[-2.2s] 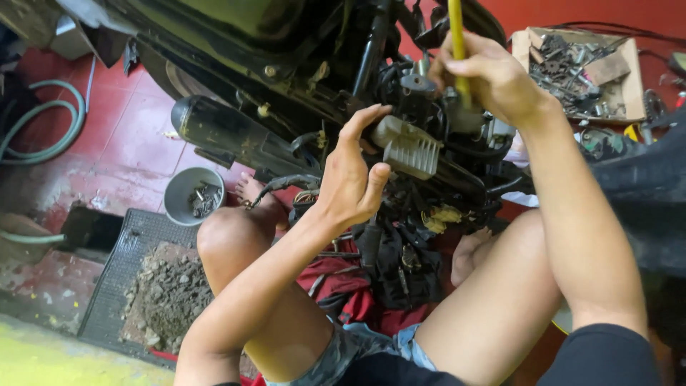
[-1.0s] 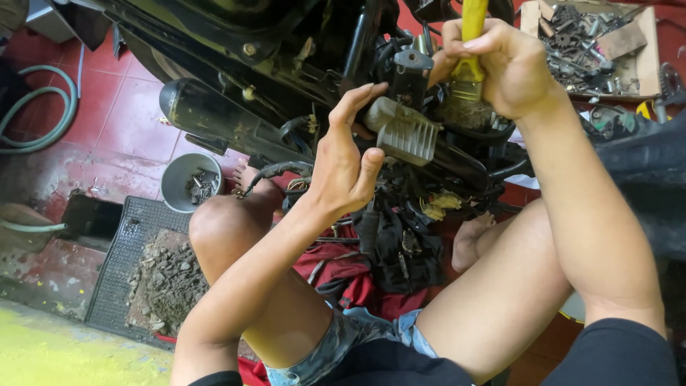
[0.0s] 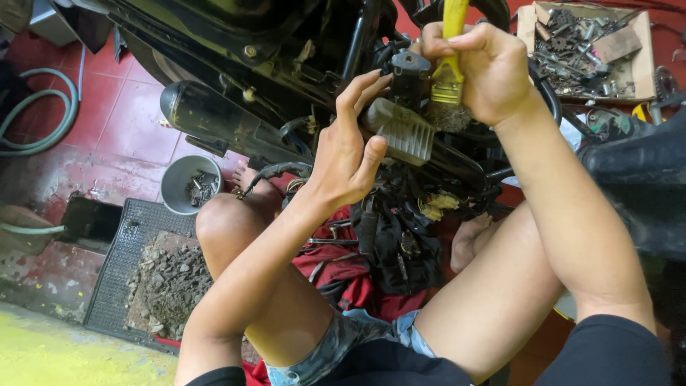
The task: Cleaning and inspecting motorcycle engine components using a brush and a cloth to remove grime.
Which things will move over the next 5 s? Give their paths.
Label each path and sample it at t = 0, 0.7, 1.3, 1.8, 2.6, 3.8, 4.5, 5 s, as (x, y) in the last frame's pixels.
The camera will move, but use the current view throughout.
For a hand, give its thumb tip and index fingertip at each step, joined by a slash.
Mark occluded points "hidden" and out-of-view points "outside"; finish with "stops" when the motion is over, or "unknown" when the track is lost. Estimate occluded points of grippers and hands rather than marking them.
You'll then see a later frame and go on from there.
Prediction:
yellow-handled paintbrush: (450, 60) (453, 38) (438, 42) (424, 45) hidden (433, 31) (450, 24) (439, 35)
left hand: (387, 136)/(367, 74) (402, 138)/(375, 75) (395, 137)/(375, 84) (389, 135)/(371, 84) (392, 141)/(373, 90) (392, 140)/(371, 84) (391, 145)/(372, 93) (392, 142)/(372, 90)
right hand: (462, 41)/(453, 54) (468, 14)/(462, 8) (450, 22)/outside (428, 34)/(416, 19) (399, 64)/(413, 44) (426, 40)/(413, 21) (412, 47)/(415, 39) (411, 74)/(402, 48)

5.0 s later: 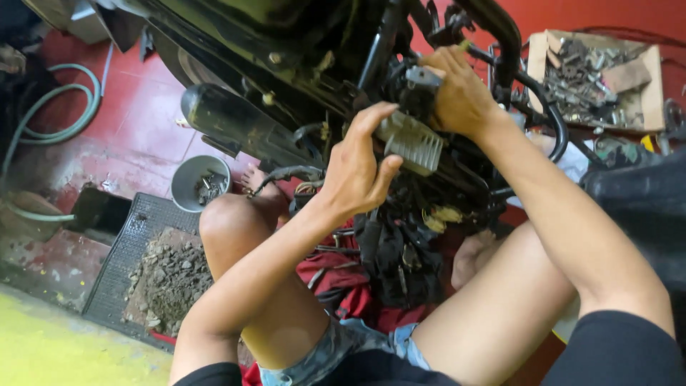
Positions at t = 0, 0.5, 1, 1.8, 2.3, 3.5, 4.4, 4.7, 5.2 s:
yellow-handled paintbrush: (452, 59) (456, 71) (460, 73) (468, 77) (440, 80) (448, 83) (449, 83) (452, 60) (445, 78)
left hand: (403, 155)/(387, 106) (407, 159)/(388, 111) (409, 156)/(389, 116) (406, 155)/(388, 114) (405, 156)/(386, 116) (408, 158)/(390, 117) (408, 155)/(390, 113) (404, 159)/(388, 119) (403, 160)/(387, 120)
right hand: (424, 94)/(417, 70) (450, 74)/(442, 64) (419, 78)/(431, 65) (452, 57)/(422, 58) (436, 115)/(428, 73) (442, 89)/(423, 78) (436, 99)/(419, 87) (435, 104)/(421, 93) (436, 82)/(424, 71)

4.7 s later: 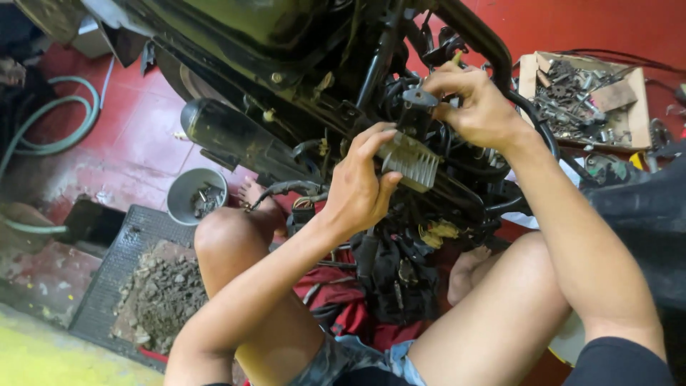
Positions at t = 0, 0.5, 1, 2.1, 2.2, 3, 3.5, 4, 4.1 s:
yellow-handled paintbrush: (450, 75) (443, 92) (449, 88) (449, 88) (450, 89) (450, 99) (453, 93) (456, 86) (457, 84)
right hand: (433, 116)/(420, 106) (434, 95)/(423, 85) (440, 101)/(422, 90) (429, 115)/(406, 105) (448, 93)/(427, 84) (446, 106)/(418, 88) (431, 113)/(405, 101) (436, 117)/(409, 104) (449, 98)/(425, 81)

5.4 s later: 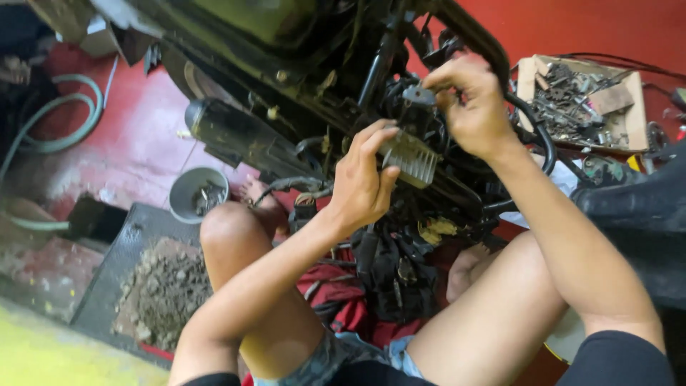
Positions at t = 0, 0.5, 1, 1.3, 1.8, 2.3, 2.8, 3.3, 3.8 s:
yellow-handled paintbrush: (457, 93) (464, 82) (453, 90) (456, 98) (453, 91) (494, 57) (491, 60) (479, 65) (444, 71)
left hand: (401, 164)/(390, 129) (403, 162)/(392, 126) (407, 161)/(398, 122) (407, 154)/(401, 118) (407, 154)/(400, 117) (408, 158)/(403, 120) (405, 159)/(399, 122) (407, 159)/(401, 122) (401, 160)/(394, 125)
right hand: (444, 102)/(425, 89) (439, 89)/(429, 86) (440, 90)/(427, 83) (434, 90)/(434, 83) (471, 110)/(437, 67) (497, 95)/(507, 45) (498, 49)/(525, 33) (487, 45)/(486, 43) (437, 70)/(432, 63)

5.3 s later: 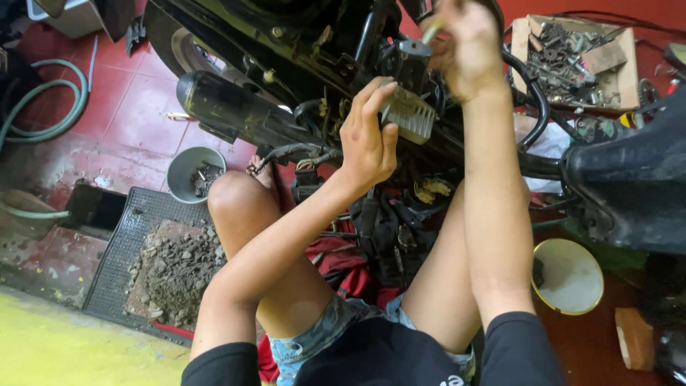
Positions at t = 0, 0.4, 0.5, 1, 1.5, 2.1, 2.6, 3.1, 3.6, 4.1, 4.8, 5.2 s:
right hand: (450, 0)/(437, 6) (427, 20)/(420, 17) (438, 7)/(432, 16) (443, 3)/(438, 8) (441, 11)/(442, 5) (433, 26)/(434, 28) (432, 27)/(435, 26) (444, 20)/(438, 23) (429, 36)/(432, 24) (423, 30)/(421, 30) (426, 25)/(414, 27) (418, 47)/(403, 51)

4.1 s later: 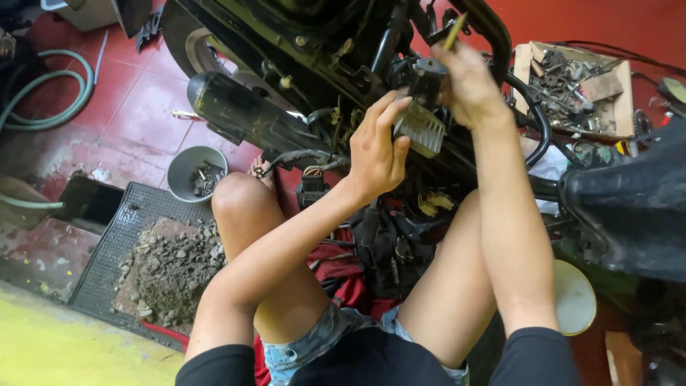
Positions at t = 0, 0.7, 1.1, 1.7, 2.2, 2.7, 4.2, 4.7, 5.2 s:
yellow-handled paintbrush: (447, 47) (444, 43) (443, 47) (452, 45) (454, 40) (456, 31) (441, 44) (435, 45) (421, 47)
left hand: (411, 133)/(405, 98) (411, 131)/(405, 97) (410, 132)/(404, 97) (411, 131)/(405, 98) (412, 133)/(408, 99) (412, 133)/(407, 99) (412, 134)/(407, 100) (403, 140)/(406, 95) (400, 142)/(401, 97)
right hand: (435, 49)/(433, 49) (439, 44)/(427, 45) (431, 65)/(416, 67) (447, 47)/(438, 59) (449, 43)/(439, 54) (448, 42)/(441, 55) (442, 72)/(423, 62) (425, 72)/(417, 65) (414, 86)/(414, 87)

